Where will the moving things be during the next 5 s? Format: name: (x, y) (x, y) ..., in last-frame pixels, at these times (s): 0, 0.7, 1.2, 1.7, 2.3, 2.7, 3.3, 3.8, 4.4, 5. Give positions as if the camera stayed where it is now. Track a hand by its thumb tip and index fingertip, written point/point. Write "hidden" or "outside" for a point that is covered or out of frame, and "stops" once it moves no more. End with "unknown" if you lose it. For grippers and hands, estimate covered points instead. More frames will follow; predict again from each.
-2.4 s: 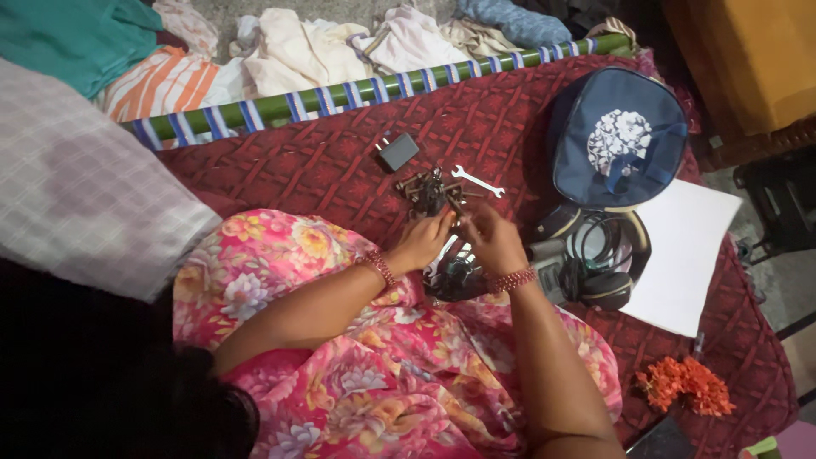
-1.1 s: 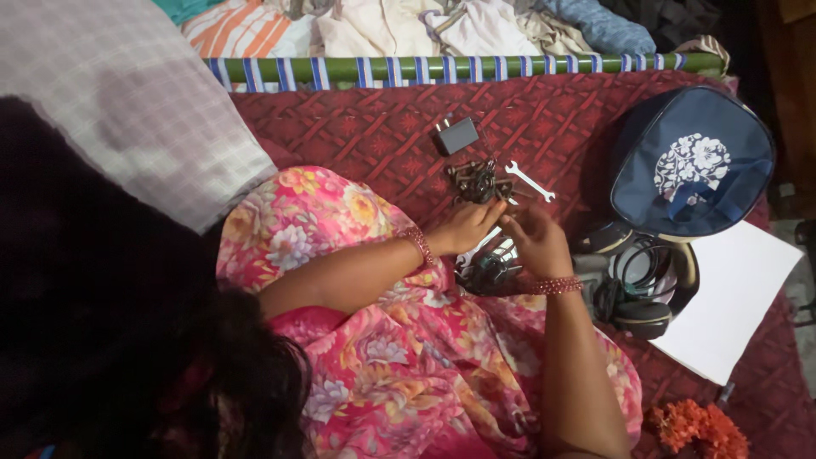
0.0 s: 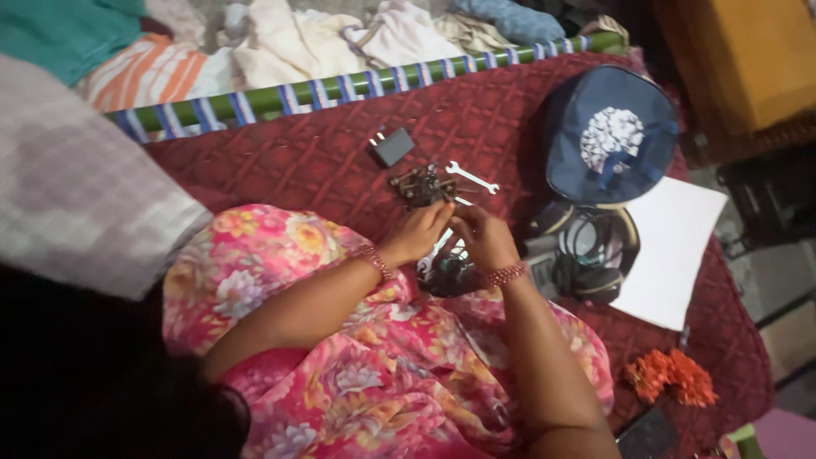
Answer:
left hand: (451, 207)/(450, 212) (446, 199)/(451, 197) (460, 205)/(468, 193) (440, 193)/(440, 199) (439, 194)/(437, 209) stops
right hand: (454, 223)/(458, 212) (461, 210)/(466, 209) (468, 205)/(457, 213) (449, 219)/(454, 209) (455, 212)/(453, 208) (456, 213)/(455, 200) (459, 211)/(458, 197) (455, 214)/(454, 200) (462, 206)/(458, 194) (456, 210)/(454, 198)

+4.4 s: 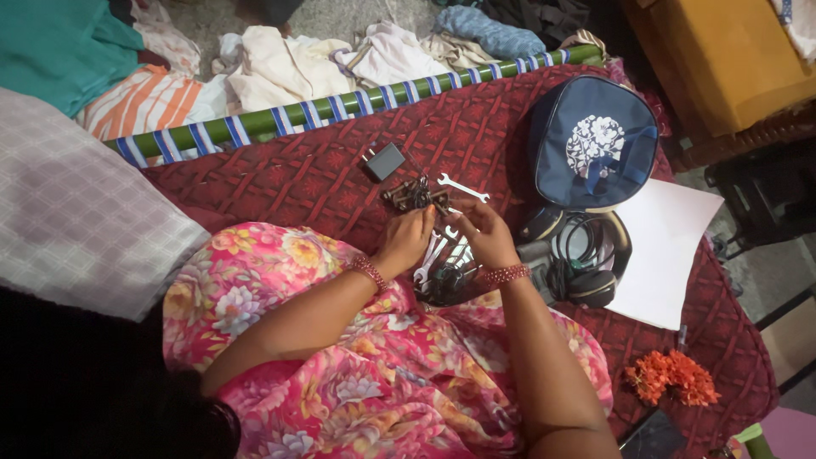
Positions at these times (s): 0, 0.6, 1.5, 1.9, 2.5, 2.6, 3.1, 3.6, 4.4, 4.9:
left hand: (431, 209)/(428, 222) (431, 208)/(431, 220) (431, 207)/(432, 218) (431, 209)/(428, 221) (444, 219)/(442, 222) stops
right hand: (454, 218)/(450, 206) (448, 222)/(446, 211) (448, 221)/(446, 210) (438, 235)/(434, 226) (443, 237)/(444, 224) stops

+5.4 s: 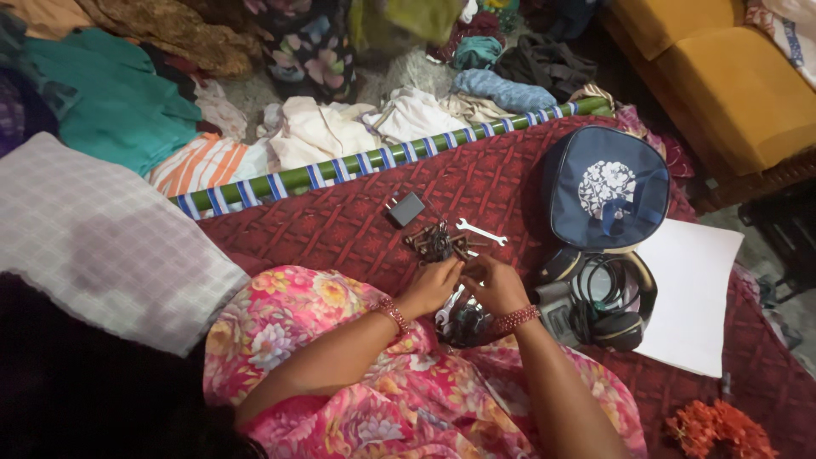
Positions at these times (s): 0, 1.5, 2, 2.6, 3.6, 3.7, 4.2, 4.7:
right hand: (463, 281)/(468, 269) (469, 261)/(471, 248) (463, 267)/(466, 254) (458, 270)/(459, 259) stops

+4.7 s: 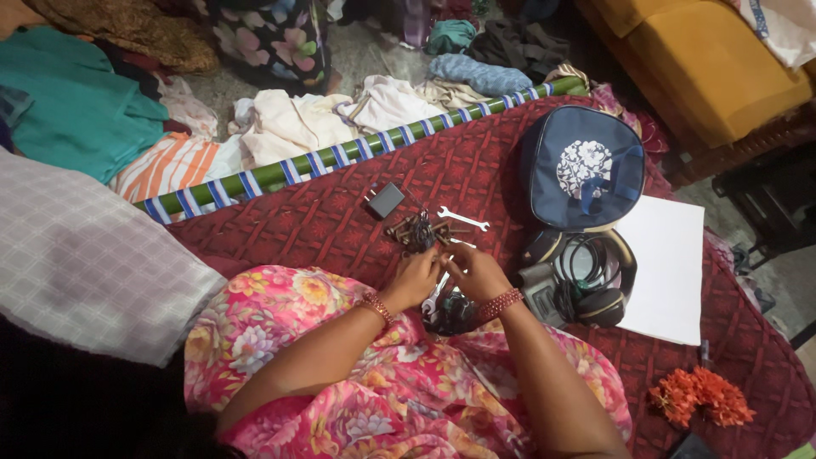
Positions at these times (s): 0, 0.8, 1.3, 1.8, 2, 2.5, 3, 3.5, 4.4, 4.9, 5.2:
right hand: (443, 261)/(445, 251) (449, 244)/(451, 244) (455, 240)/(468, 223) (458, 234)/(463, 228) (455, 242)/(459, 235) (453, 246)/(456, 234) (455, 247)/(459, 234) (447, 253)/(455, 238) (448, 256)/(454, 241) (444, 262)/(450, 249) (449, 254)/(453, 242)

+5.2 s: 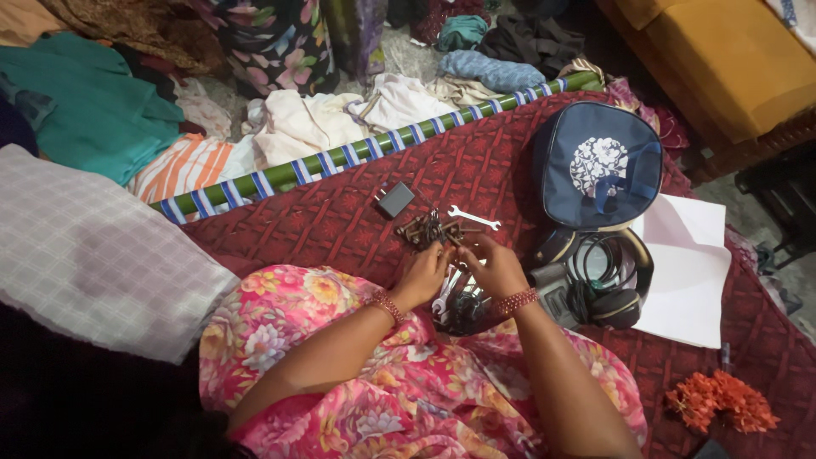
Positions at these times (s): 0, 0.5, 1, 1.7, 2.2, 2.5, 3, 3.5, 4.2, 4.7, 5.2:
left hand: (451, 249)/(443, 255) (450, 249)/(443, 255) (450, 248)/(444, 256) (441, 239)/(441, 248) (440, 238)/(438, 247) (439, 237)/(435, 247) (440, 238)/(434, 246) (437, 235)/(437, 245) (441, 237)/(435, 246) (445, 240)/(437, 246) (446, 242)/(438, 248)

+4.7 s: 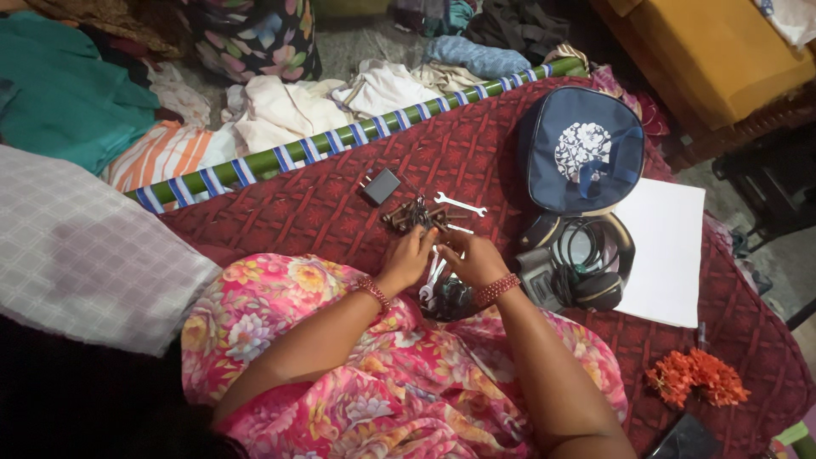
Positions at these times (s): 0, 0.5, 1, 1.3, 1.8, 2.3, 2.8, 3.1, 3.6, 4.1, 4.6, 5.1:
right hand: (438, 249)/(442, 241) (440, 248)/(442, 240) (438, 254)/(439, 244) (445, 241)/(447, 231) (448, 238)/(450, 226) (441, 245)/(447, 228) (439, 250)/(442, 238) (448, 239)/(451, 229) (442, 248)/(447, 237) (446, 244)/(452, 233) stops

